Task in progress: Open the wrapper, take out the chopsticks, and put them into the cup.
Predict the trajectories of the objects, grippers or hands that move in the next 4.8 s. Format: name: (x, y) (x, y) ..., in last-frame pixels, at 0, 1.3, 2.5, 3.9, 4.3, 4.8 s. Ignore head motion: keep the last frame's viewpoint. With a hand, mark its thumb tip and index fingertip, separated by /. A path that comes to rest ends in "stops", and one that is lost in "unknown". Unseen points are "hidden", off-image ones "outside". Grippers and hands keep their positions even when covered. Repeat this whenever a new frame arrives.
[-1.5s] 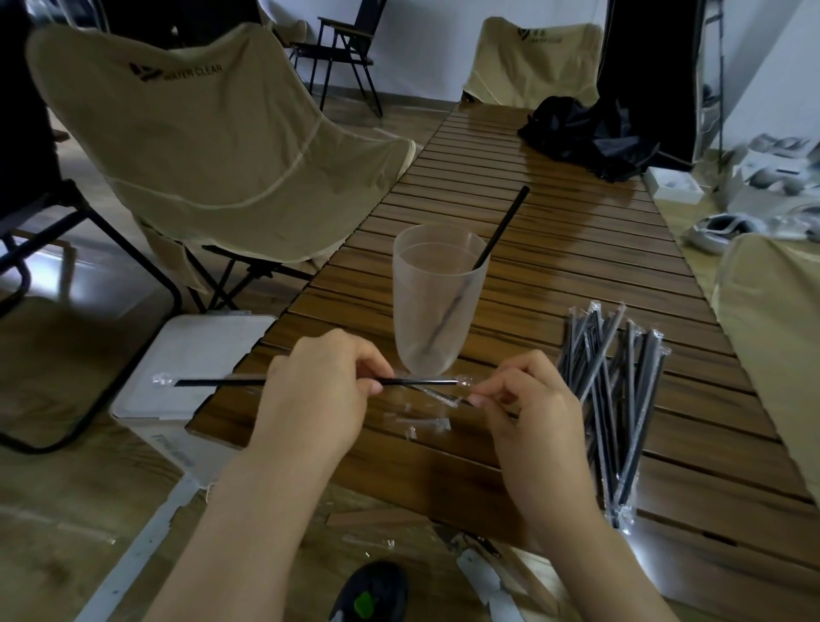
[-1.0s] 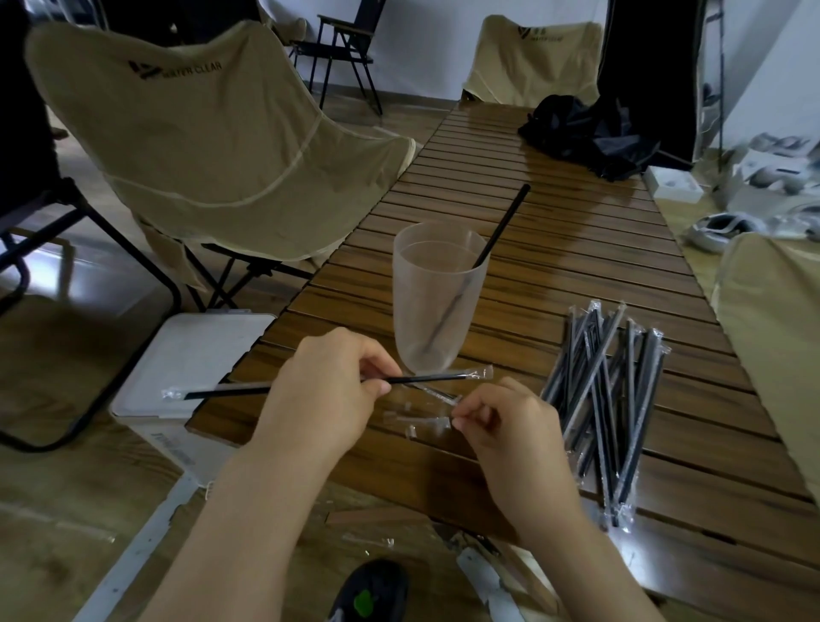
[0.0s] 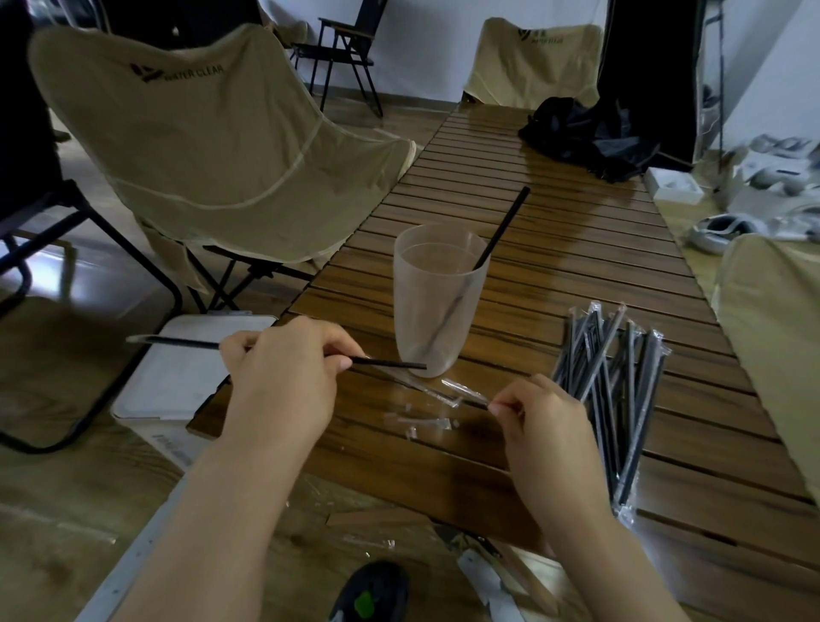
translucent plastic cup: (438, 300) (438, 300) (438, 300) (381, 287) (380, 294) (393, 285)
black straw-like chopstick: (284, 351) (485, 346) (466, 260) (421, 241) (408, 240) (413, 238)
clear plastic wrapper: (263, 349) (338, 371) (353, 368) (341, 365) stops
left hand: (349, 343)/(362, 341) (422, 356)/(438, 347) (429, 357)/(435, 355) (426, 342)/(343, 300) (424, 369)/(342, 360) (494, 396)/(492, 366)
right hand: (498, 398)/(489, 408) (545, 335)/(526, 328) (499, 303)/(527, 213) (535, 419)/(558, 388) (580, 401)/(579, 389) (588, 400)/(587, 411)

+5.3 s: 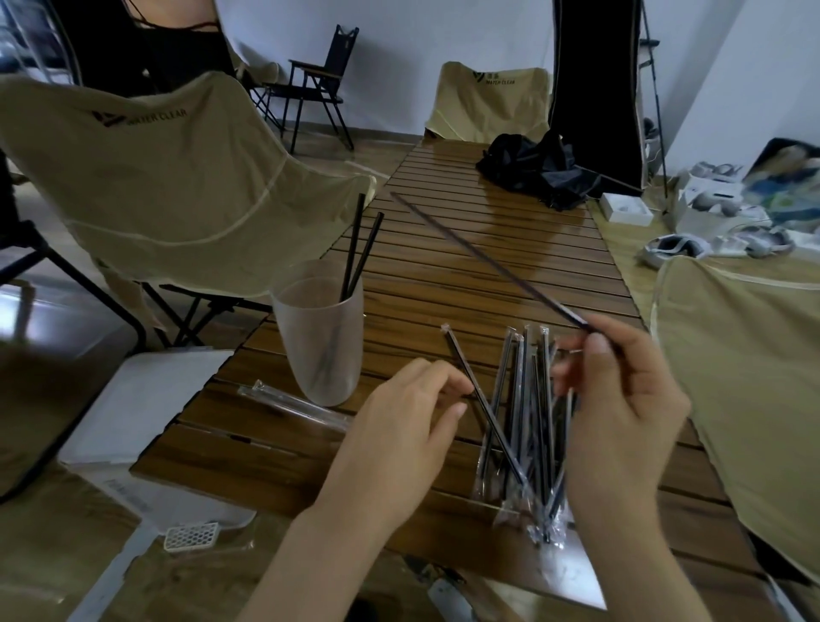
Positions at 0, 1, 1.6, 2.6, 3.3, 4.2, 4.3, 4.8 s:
black straw-like chopstick: (510, 274) (372, 391) (354, 399) (342, 412) (310, 400) (304, 412) stops
clear plastic wrapper: (510, 274) (366, 391) (348, 399) (333, 413) (305, 400) (296, 411) stops
left hand: (472, 399)/(486, 375) (449, 389)/(446, 382) (436, 386)/(441, 386) (434, 390)/(438, 395) (393, 386)/(400, 384) (380, 411)/(387, 407) (381, 412)/(388, 407) (390, 409)/(399, 401)
right hand: (595, 342)/(573, 321) (493, 378)/(476, 413) (447, 398)/(436, 395) (448, 408)/(430, 405) (452, 407)/(442, 406) (413, 427)/(401, 417) (411, 430)/(400, 422) (412, 427)/(401, 427)

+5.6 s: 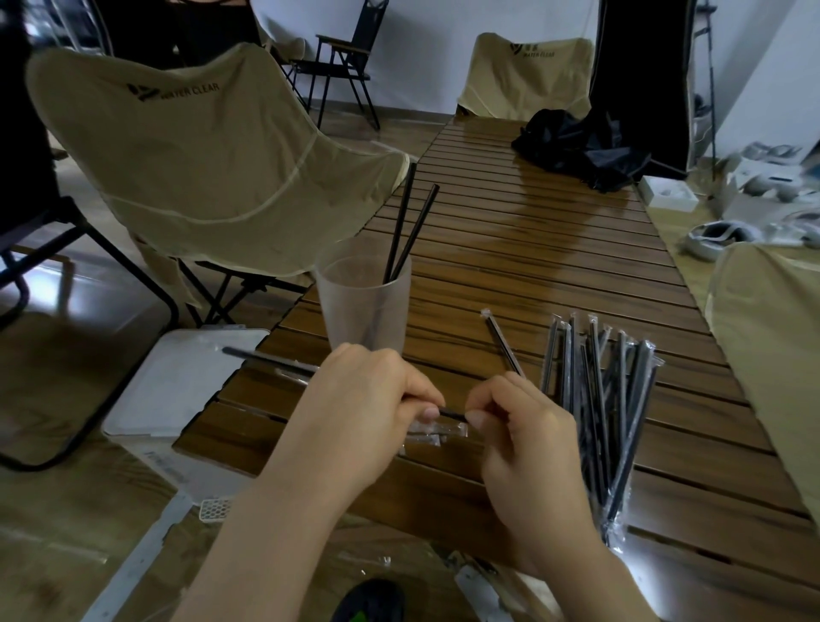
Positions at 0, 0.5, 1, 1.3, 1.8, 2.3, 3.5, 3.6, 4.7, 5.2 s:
black straw-like chopstick: (356, 387) (361, 394) (352, 392) (340, 392) (304, 406) (333, 397) (359, 379) (363, 371) (324, 393) (333, 397)
clear plastic wrapper: (348, 385) (353, 393) (344, 392) (332, 392) (301, 406) (326, 396) (351, 377) (354, 367) (316, 392) (324, 395)
left hand: (451, 389)/(463, 381) (456, 390)/(462, 392) (439, 373)/(443, 381) (427, 375)/(429, 381) (389, 394)/(393, 389) (420, 403)/(427, 394) (448, 395)/(459, 388) (437, 392)/(453, 387) (391, 397)/(401, 386) (411, 396)/(421, 390)
right hand: (486, 417)/(469, 421) (479, 410)/(465, 409) (490, 409)/(469, 403) (491, 396)/(478, 397) (469, 429)/(449, 423) (448, 424)/(441, 423) (477, 401)/(470, 413) (483, 400)/(476, 412) (442, 429)/(437, 402) (470, 405)/(459, 409)

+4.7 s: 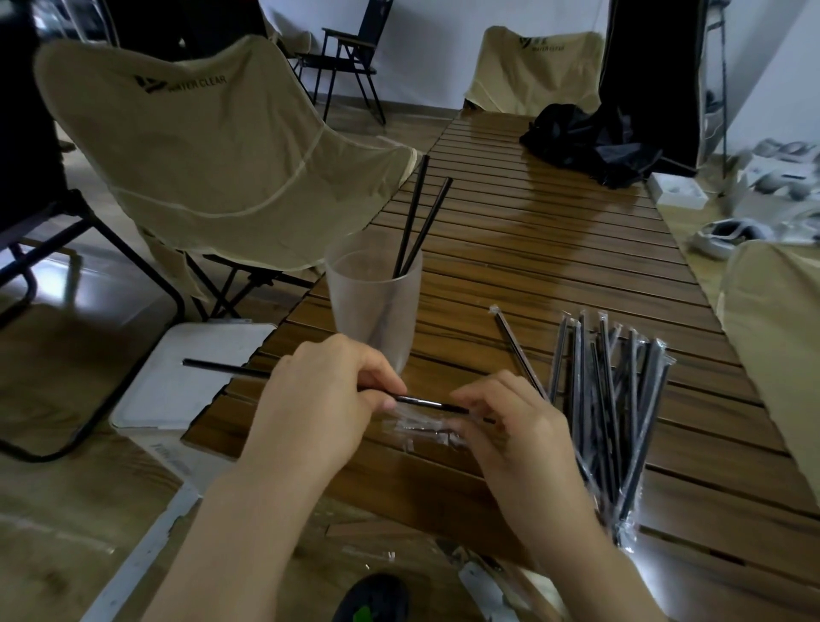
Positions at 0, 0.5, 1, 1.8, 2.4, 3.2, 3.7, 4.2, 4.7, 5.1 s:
black straw-like chopstick: (333, 387) (343, 391) (347, 388) (332, 367) (332, 383) (359, 384) (389, 377) (457, 365) (523, 354) (641, 325)
clear plastic wrapper: (325, 386) (335, 390) (338, 387) (323, 365) (319, 381) (332, 380) (318, 373) (311, 375) (316, 382) (315, 383)
left hand: (401, 392)/(411, 382) (421, 392)/(431, 386) (428, 389)/(440, 382) (408, 378)/(421, 364) (406, 387)/(421, 374) (427, 378)/(436, 377) (408, 368)/(416, 365) (414, 364)/(426, 356) (409, 368)/(419, 356) (405, 375)/(415, 372)
right hand: (452, 425)/(447, 398) (480, 402)/(470, 405) (491, 403)/(475, 405) (482, 408)/(482, 403) (465, 402)/(458, 386) (481, 395)/(474, 397) (508, 383)/(503, 375) (546, 367)/(524, 351) (546, 353)/(529, 342) (657, 317)/(635, 314)

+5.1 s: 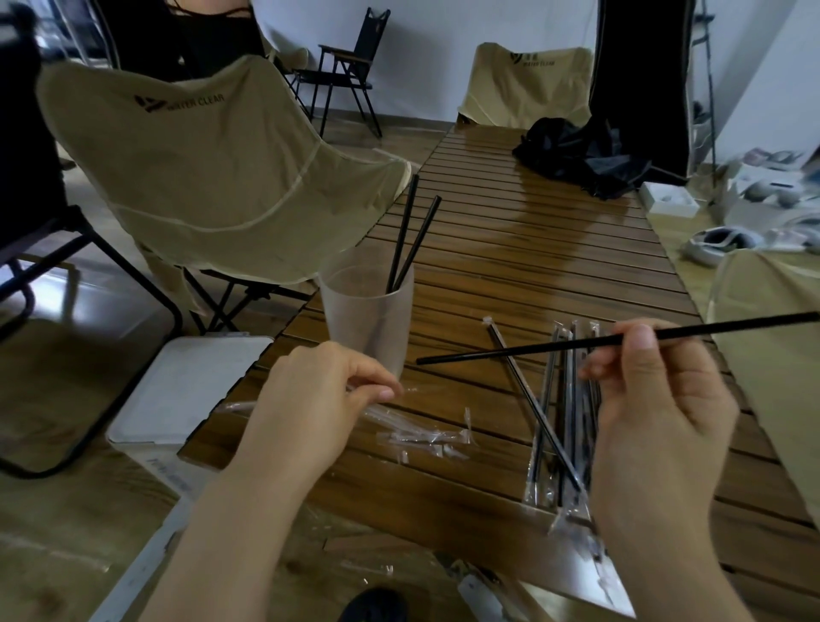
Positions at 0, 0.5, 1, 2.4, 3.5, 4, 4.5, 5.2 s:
black straw-like chopstick: (621, 339) (600, 312) (424, 201) (328, 271) stops
black straw-like chopstick: (536, 410) (536, 410) hidden (445, 270) (399, 391) (374, 396) (334, 395) (329, 413)
clear plastic wrapper: (307, 399) (341, 397) (344, 401) (330, 391) hidden hidden hidden hidden
clear plastic wrapper: (536, 410) (536, 410) hidden (445, 270) (392, 392) (363, 399) (330, 395) (324, 413)
left hand: (398, 388)/(408, 385) (400, 404)/(426, 382) (363, 376)/(365, 373) (512, 346)/(512, 310) (479, 388)/(480, 387) (453, 361)/(454, 372) (386, 363)/(381, 367) (378, 385)/(377, 389)
right hand: (638, 330)/(616, 328) (601, 307)/(575, 295) (392, 192)/(388, 204) (503, 365)/(482, 358) (491, 393)/(487, 406) (483, 360)/(470, 377) (477, 405)/(473, 409) (462, 413)/(458, 415)

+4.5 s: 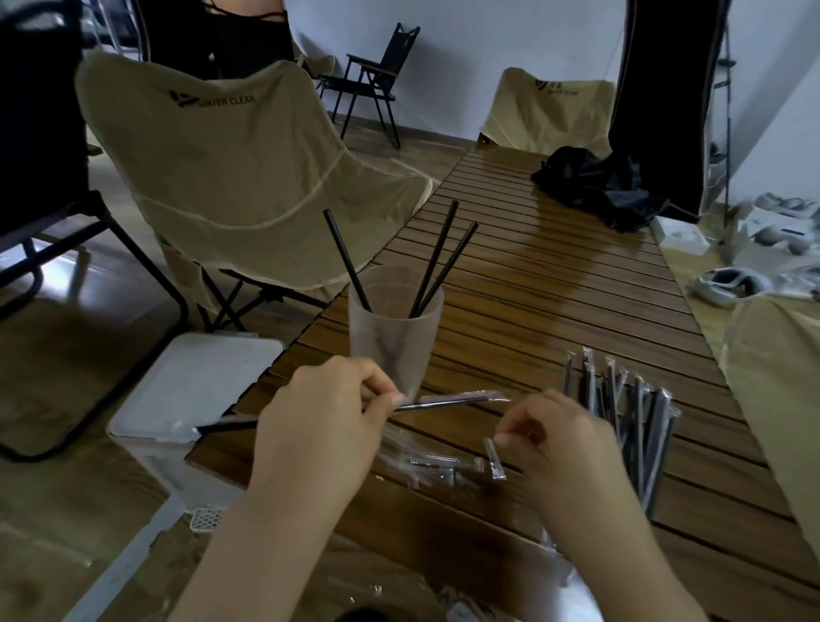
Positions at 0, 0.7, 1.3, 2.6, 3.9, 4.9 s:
black straw-like chopstick: (352, 413) (344, 430) (366, 424) (374, 414) (374, 419) (378, 422)
clear plastic wrapper: (348, 413) (339, 430) (347, 423) (342, 416) (343, 423) (334, 429)
left hand: (409, 386)/(403, 389) (397, 406)/(396, 411) (424, 413)/(429, 413) (423, 389)/(429, 404) (434, 385)/(436, 419) (441, 392)/(442, 417)
right hand: (495, 436)/(494, 441) (476, 441)/(472, 443) (440, 435)/(437, 427) (455, 413)/(460, 409) (462, 413)/(456, 400) (468, 404)/(461, 411)

